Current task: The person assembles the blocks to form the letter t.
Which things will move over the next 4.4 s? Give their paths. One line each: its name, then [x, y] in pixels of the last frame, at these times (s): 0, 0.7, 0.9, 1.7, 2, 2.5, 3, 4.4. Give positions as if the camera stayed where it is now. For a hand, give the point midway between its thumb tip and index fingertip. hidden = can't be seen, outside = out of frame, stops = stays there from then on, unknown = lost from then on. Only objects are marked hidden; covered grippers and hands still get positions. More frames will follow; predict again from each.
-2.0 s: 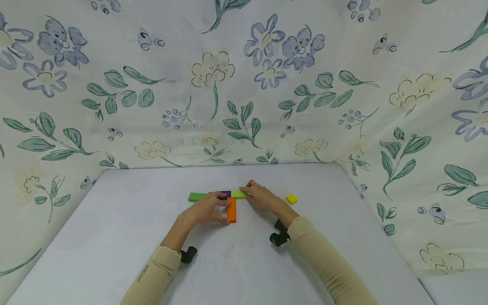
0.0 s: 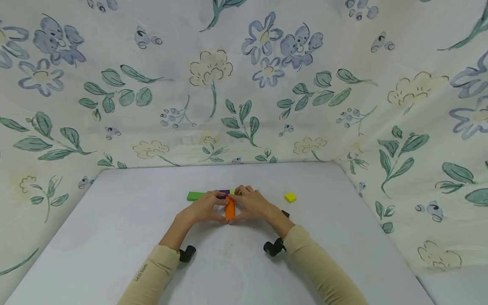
left hand: [220, 213] [218, 212] [216, 210] [196, 193] [192, 194] [184, 198] [188, 199] [189, 200]

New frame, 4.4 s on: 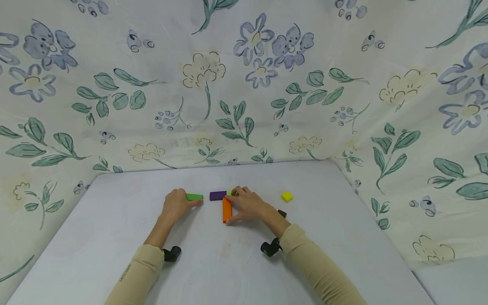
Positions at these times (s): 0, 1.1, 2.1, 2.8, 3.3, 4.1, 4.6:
green rectangular block: [194, 197] [200, 190] [205, 185] [211, 183] [214, 183] [221, 181] [222, 182]
left hand: [186, 202] [192, 193] [196, 188] [203, 185] [206, 184] [213, 182] [214, 183]

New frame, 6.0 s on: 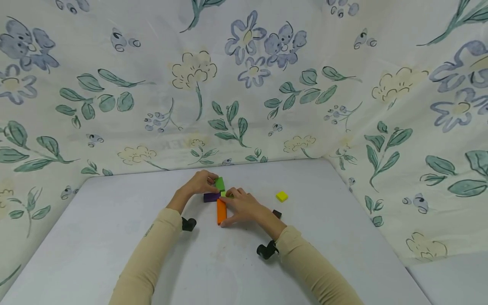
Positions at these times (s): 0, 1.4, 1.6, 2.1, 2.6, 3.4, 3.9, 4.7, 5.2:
left hand: [212, 184] [212, 185] [212, 186] [212, 185] [213, 185] [211, 195] [215, 199] stops

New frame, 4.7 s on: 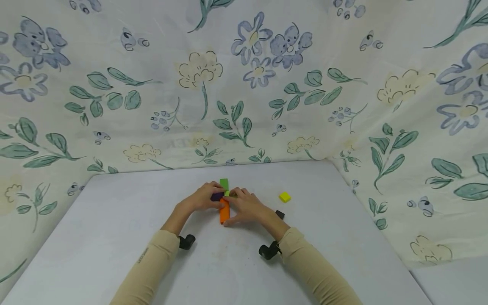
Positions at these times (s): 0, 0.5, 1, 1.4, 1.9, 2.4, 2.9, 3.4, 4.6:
right hand: [216, 211] [216, 211] [217, 212] [225, 203] [238, 200] [252, 196] [263, 194] [273, 195] [278, 199]

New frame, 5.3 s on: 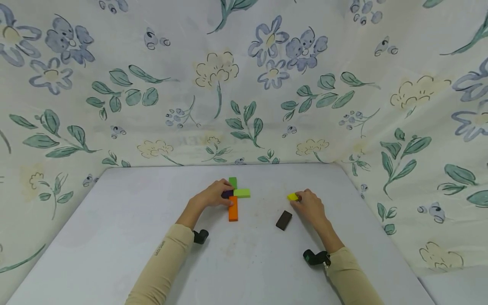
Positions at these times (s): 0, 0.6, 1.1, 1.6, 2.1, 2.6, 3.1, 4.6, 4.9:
small yellow square block: [293, 197] [292, 197] [291, 195] [277, 195] [260, 203] [254, 206] [249, 211] [239, 224] [239, 225]
right hand: [286, 199] [286, 199] [285, 197] [270, 198] [254, 206] [247, 209] [242, 214] [232, 227] [231, 227]

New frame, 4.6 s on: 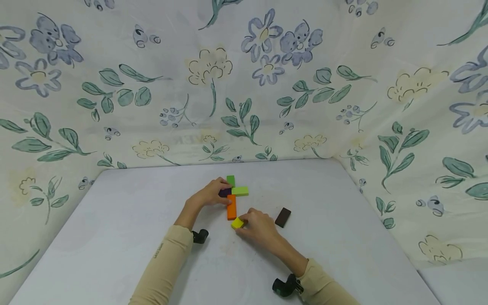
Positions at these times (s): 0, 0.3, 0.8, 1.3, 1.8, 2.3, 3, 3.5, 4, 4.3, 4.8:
right hand: [230, 227] [229, 227] [229, 227] [229, 226] [229, 226] [229, 226] [238, 223] [256, 216] [268, 212] [271, 212] [274, 211]

